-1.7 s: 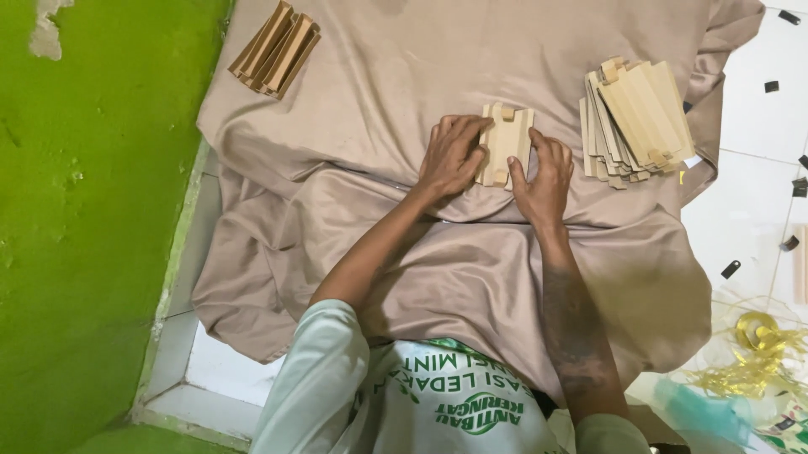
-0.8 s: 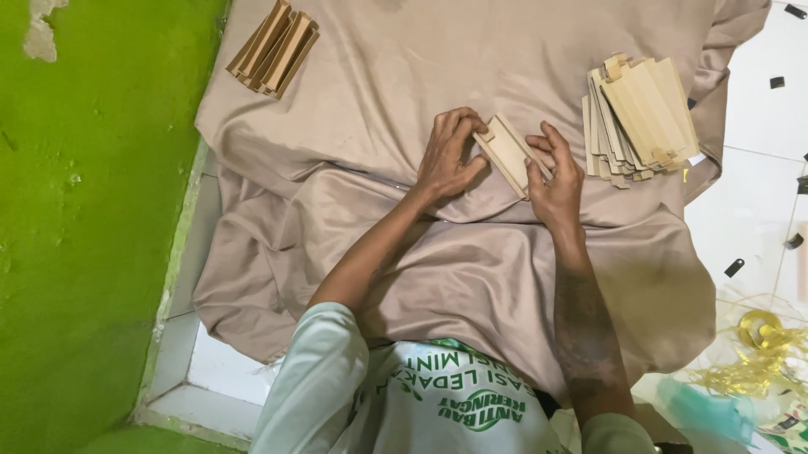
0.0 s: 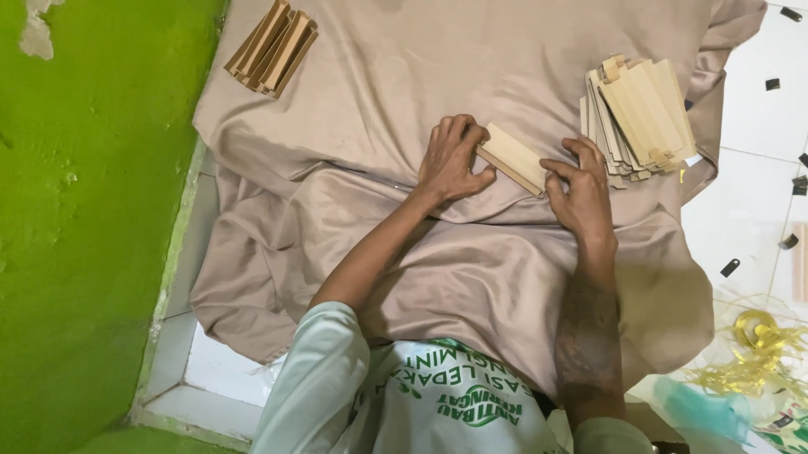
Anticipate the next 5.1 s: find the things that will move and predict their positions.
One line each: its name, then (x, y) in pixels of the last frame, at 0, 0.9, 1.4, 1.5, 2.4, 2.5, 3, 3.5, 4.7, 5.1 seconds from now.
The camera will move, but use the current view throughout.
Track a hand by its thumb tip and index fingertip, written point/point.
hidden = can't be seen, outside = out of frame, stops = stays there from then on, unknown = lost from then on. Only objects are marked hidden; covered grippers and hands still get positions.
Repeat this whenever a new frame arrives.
tan cardboard box blank: (515, 159) (516, 148) (508, 140) (508, 141) (511, 139) (513, 140) (509, 144) (509, 147) (502, 158) (500, 158)
left hand: (491, 173)/(486, 142) (477, 153)/(476, 142) (470, 149)/(464, 132) (468, 149)/(463, 132) (481, 150)/(476, 143) (483, 146)/(475, 146) (481, 151)/(468, 150) (482, 150)/(472, 120) (487, 160)/(481, 154) (485, 156)/(479, 156)
right hand: (550, 178)/(542, 166) (541, 168)/(541, 161) (537, 162)/(537, 160) (533, 163)/(534, 162) (533, 158)/(536, 162) (535, 158)/(539, 162) (534, 158)/(544, 161) (532, 162)/(544, 139) (512, 168)/(518, 162) (514, 168)/(517, 164)

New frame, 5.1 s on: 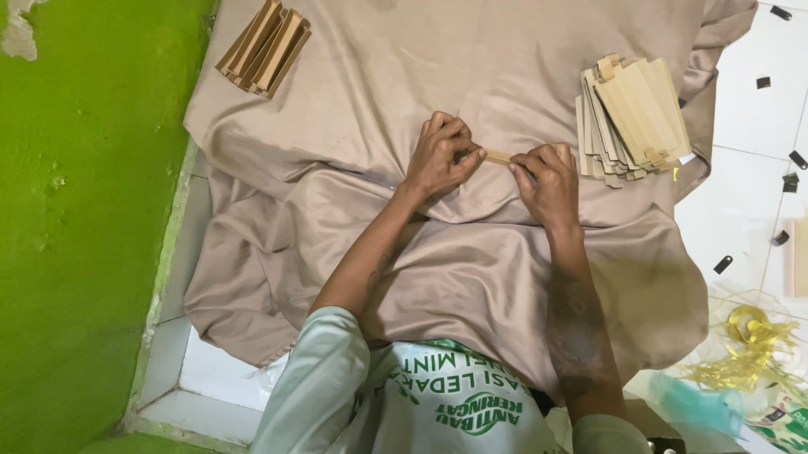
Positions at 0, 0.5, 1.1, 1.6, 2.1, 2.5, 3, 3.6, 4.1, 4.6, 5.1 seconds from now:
left hand: (482, 154)/(476, 155) (490, 163)/(487, 140) (484, 147)/(487, 140) (486, 149)/(485, 147) (487, 153)/(489, 145) (488, 156)/(491, 145) (491, 153)/(492, 142) (490, 179)/(491, 142) (490, 164)/(491, 146) stops
right hand: (511, 166)/(514, 163) (525, 164)/(525, 159) (524, 170)/(526, 165) (523, 167)/(520, 160) (514, 172)/(517, 154) (511, 166)/(506, 155) (506, 170)/(501, 157) (498, 178)/(513, 148) (513, 175)/(518, 158) (522, 176)/(527, 166) (511, 177)/(518, 160)

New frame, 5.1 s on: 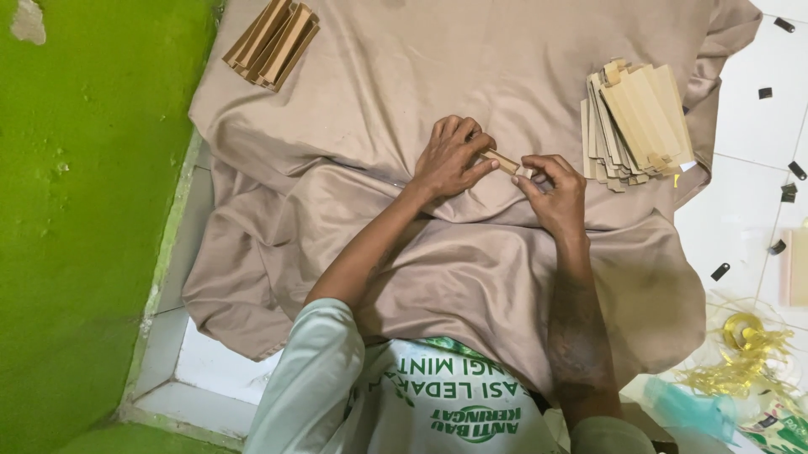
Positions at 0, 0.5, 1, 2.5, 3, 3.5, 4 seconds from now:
tan cardboard box blank: (499, 160) (498, 160) (499, 159) (256, 33) (255, 26) stops
left hand: (498, 164)/(493, 151) (497, 167)/(492, 152) (495, 164)/(495, 148) (271, 69)/(257, 59) (410, 91)/(389, 67) (512, 141)/(495, 106) (507, 139)/(493, 107)
right hand: (515, 178)/(522, 161) (511, 176)/(509, 169) (507, 175)/(523, 148) (506, 180)/(515, 157) (507, 178)/(516, 155) (563, 156)/(573, 136) (634, 160)/(634, 155)

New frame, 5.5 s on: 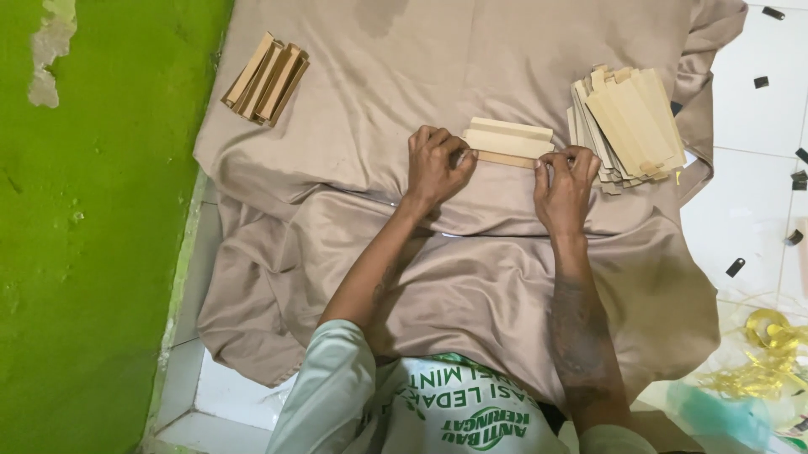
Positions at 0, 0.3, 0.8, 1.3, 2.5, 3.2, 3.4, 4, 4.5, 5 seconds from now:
tan cardboard box blank: (508, 143) (509, 143) (505, 146) (502, 151) stops
left hand: (473, 159)/(466, 154) (469, 158)/(468, 146) (482, 160)/(475, 159) (476, 161)/(467, 145) (493, 182)/(486, 148) (484, 163)/(480, 156) (478, 154)/(470, 155) (476, 157)/(473, 151) (479, 169)/(468, 168) (476, 160)/(462, 162)
right hand: (540, 164)/(544, 165) (541, 163)/(538, 162) (523, 167)/(522, 164) (525, 161)/(543, 162) (507, 191)/(509, 185) (510, 172)/(510, 165) (521, 168)/(521, 162) (519, 170)/(520, 161) (520, 166)/(530, 167) (528, 164)/(540, 166)

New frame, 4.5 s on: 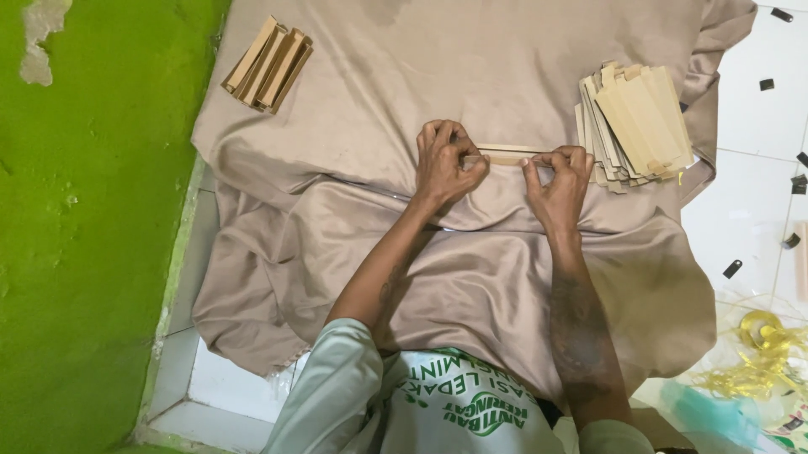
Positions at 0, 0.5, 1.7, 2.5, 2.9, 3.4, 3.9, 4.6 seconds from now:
left hand: (485, 163)/(474, 162) (482, 154)/(468, 155) (491, 159)/(471, 125) (481, 163)/(470, 161) (481, 165)/(472, 159) (483, 163)/(480, 156) (492, 170)/(500, 144) (497, 166)/(496, 160)
right hand: (526, 162)/(536, 163) (535, 160)/(546, 162) (517, 162)/(553, 149) (514, 172)/(528, 164) (517, 167)/(522, 164) (521, 165)/(519, 161) (529, 166)/(530, 162) (529, 170)/(528, 163)

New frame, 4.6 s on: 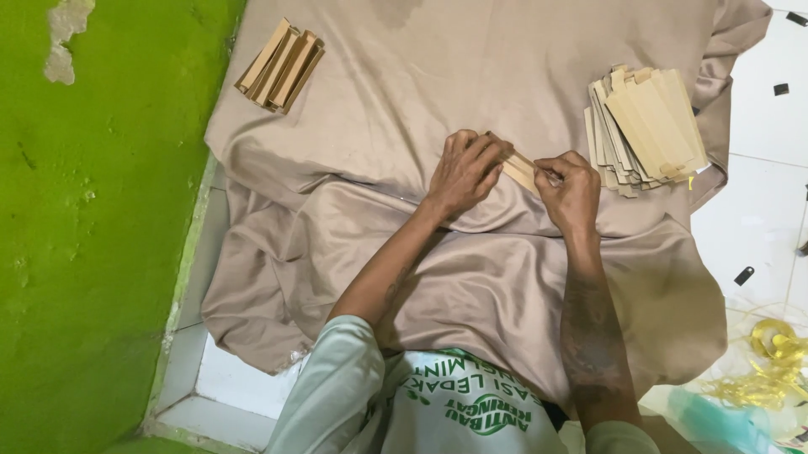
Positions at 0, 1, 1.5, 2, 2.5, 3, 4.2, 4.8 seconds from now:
left hand: (505, 167)/(505, 160) (484, 156)/(486, 133) (486, 157)/(484, 148) (491, 149)/(479, 141) (492, 153)/(494, 146) (485, 157)/(489, 162) (492, 156)/(492, 142) (509, 172)/(513, 152)
right hand: (537, 171)/(537, 164) (537, 185)/(530, 177) (544, 195)/(525, 179) (533, 210)/(529, 185) (552, 185)/(547, 177) (524, 188)/(525, 175) (536, 169)/(543, 164) (527, 179)/(544, 169)

